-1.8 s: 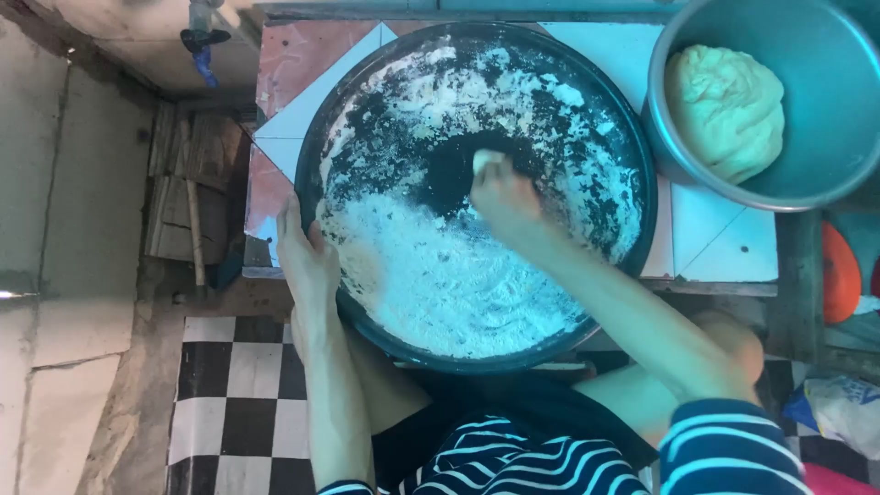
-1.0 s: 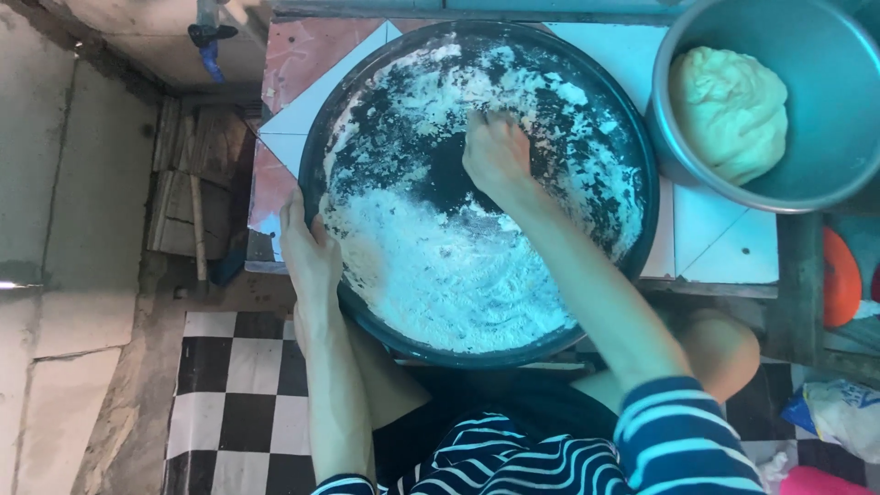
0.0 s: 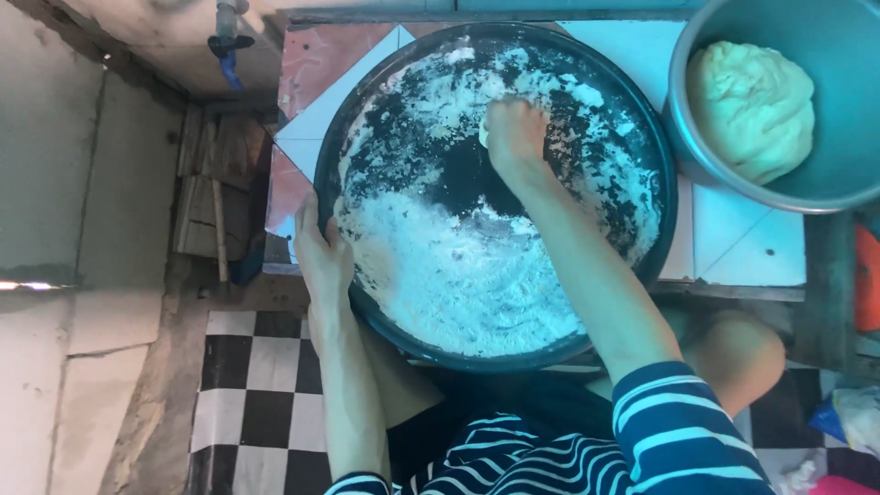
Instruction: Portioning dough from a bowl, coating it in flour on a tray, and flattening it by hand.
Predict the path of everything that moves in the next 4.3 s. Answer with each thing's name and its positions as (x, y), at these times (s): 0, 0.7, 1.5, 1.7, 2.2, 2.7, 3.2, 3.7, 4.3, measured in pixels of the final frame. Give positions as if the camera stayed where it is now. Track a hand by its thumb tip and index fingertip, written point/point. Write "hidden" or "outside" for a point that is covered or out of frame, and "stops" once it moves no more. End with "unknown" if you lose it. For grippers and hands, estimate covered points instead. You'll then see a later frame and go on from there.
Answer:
small dough piece: (485, 135) (495, 169) (522, 204) (534, 203) (540, 213) (545, 217) (547, 214) (549, 195) (554, 178)
left hand: (328, 217)/(312, 191) (329, 216)/(314, 189) (529, 214)/(531, 179) (547, 220)/(536, 183) (520, 197)/(525, 210) (504, 191)/(511, 193) (522, 206)/(528, 206) (476, 156)/(495, 146) (458, 186)/(455, 183)
right hand: (490, 127)/(494, 123) (493, 177)/(490, 172) (515, 224)/(528, 206) (533, 214)/(541, 210) (550, 217)/(556, 222) (553, 223)/(562, 223) (556, 222)/(563, 215) (551, 209)/(558, 191) (549, 195)/(552, 165)

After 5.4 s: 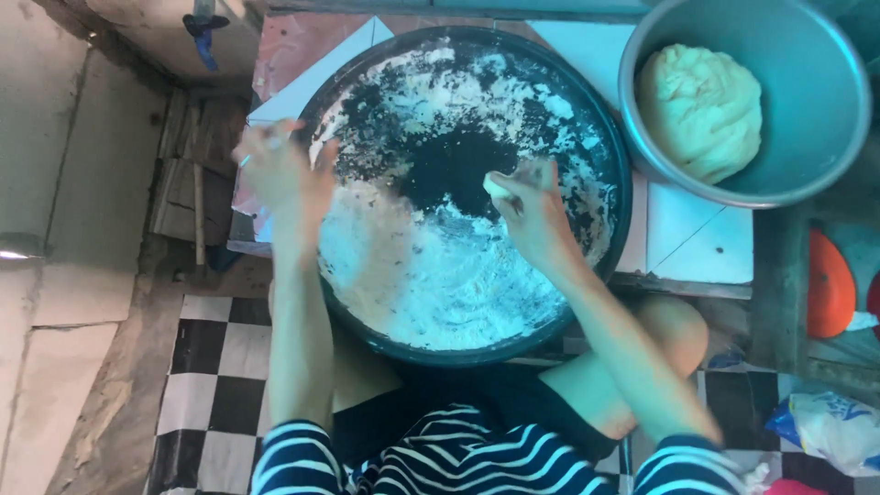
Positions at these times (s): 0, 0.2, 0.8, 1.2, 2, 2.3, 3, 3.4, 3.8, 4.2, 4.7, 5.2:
small dough piece: (496, 186) (469, 170) (455, 165) (469, 176) (462, 164) (458, 187) (464, 159) (475, 164) (455, 148) (473, 180) (472, 176) (472, 172)
left hand: (338, 145)/(303, 127) (323, 168)/(285, 166) (306, 180)/(282, 158) (285, 181)/(282, 164) (284, 177)/(282, 162) (287, 179)/(286, 163) (290, 180)/(287, 164) stops
right hand: (497, 200)/(492, 174) (471, 184)/(465, 176) (447, 155)/(457, 147) (482, 185)/(478, 179) (468, 179)/(467, 168) (473, 178)/(473, 186) (481, 171)/(480, 160) (477, 167)/(487, 123) (450, 171)/(457, 146) (485, 169)/(476, 167) (441, 137)/(454, 140) (473, 180)/(479, 152)

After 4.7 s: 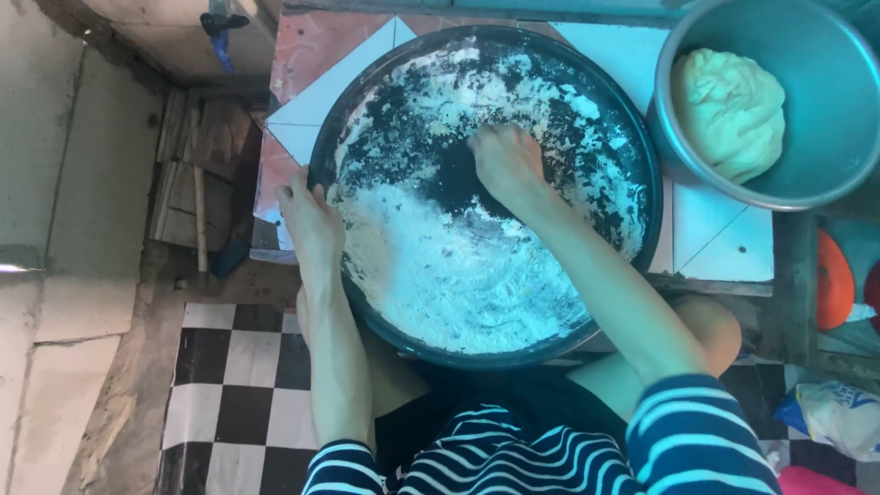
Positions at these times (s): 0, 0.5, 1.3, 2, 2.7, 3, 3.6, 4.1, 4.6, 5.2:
small dough piece: (490, 181) (488, 177) (491, 191) (487, 164) (471, 151) (487, 159) (490, 145) (492, 157) (481, 153) (495, 196)
right hand: (463, 142)/(473, 144) (490, 185)/(495, 157) (497, 199)/(496, 204) (493, 178)/(487, 171) (482, 151)/(480, 124) (499, 179)/(491, 162) (495, 110)/(495, 118) (501, 173)/(501, 165) (488, 137)/(486, 130) (514, 207)/(500, 195)

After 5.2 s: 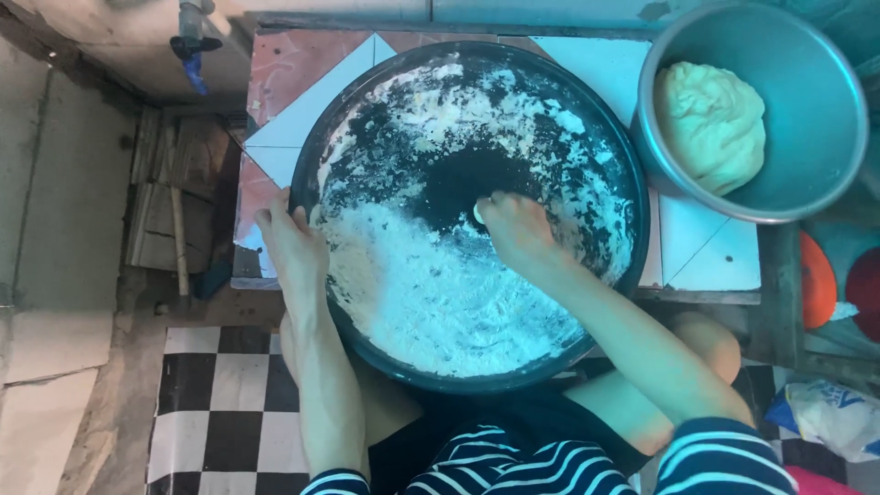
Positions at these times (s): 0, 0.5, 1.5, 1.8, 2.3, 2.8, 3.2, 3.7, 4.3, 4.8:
small dough piece: (480, 210) (459, 173) (477, 176) (482, 198) (473, 176) (472, 194) (475, 177) stops
right hand: (499, 221)/(485, 209) (469, 168)/(466, 158) (475, 166)/(476, 163) (497, 216)/(490, 206) (480, 139)/(475, 153) (489, 206)/(486, 199) (480, 178)/(489, 139) (473, 193)/(472, 175) (478, 178)/(488, 141) (485, 185)/(482, 175)

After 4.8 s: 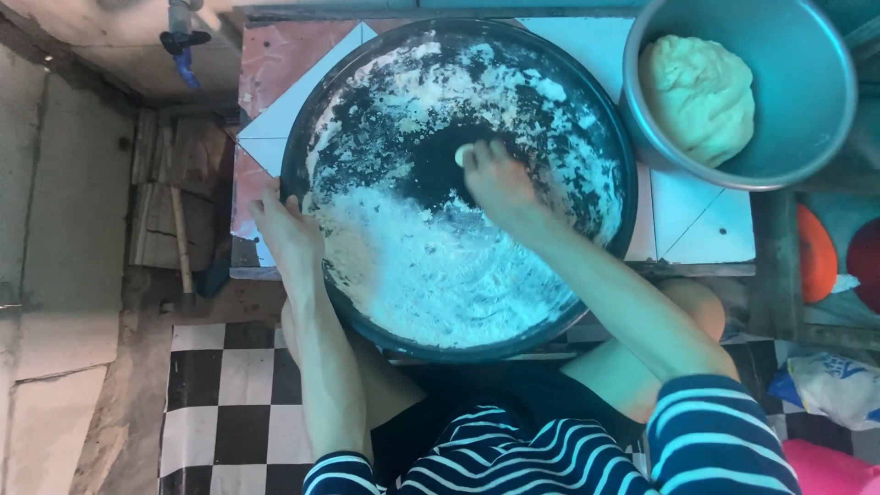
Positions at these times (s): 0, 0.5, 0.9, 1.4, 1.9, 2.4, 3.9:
small dough piece: (465, 155) (455, 161) (461, 160) (470, 168) (466, 166) (472, 156) (482, 185)
right hand: (477, 166)/(473, 156) (437, 145)/(453, 110) (482, 185)/(460, 160) (460, 173)/(481, 135) (480, 181)/(471, 165) (475, 158)/(482, 123) (502, 205)/(487, 192)

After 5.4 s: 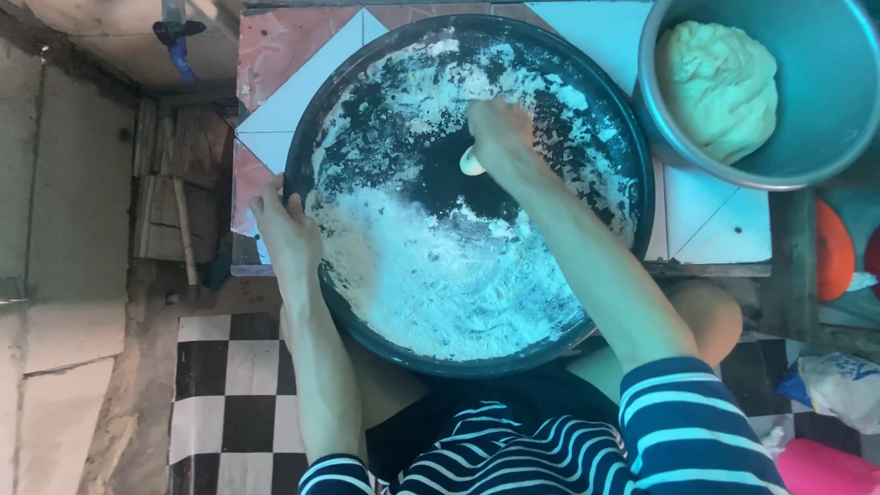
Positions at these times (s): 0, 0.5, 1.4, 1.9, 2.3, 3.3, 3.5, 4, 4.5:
small dough piece: (472, 162) (476, 182) (482, 170) (478, 153) (482, 151) (481, 169) (483, 158) (482, 192) (482, 151)
left hand: (290, 195)/(284, 177) (291, 197)/(286, 175) (287, 197)/(284, 175) (293, 205)/(285, 177) (292, 205)/(281, 176) (359, 205)/(359, 191) (489, 175)/(475, 150) (469, 212)/(471, 210) (477, 140)/(459, 140)
right hand: (478, 136)/(479, 133) (480, 193)/(475, 192) (496, 187)/(494, 174) (489, 116)/(491, 129) (497, 170)/(481, 153) (611, 165)/(608, 167) (631, 198)/(632, 181) (605, 195)/(636, 168) (622, 196)/(640, 174)

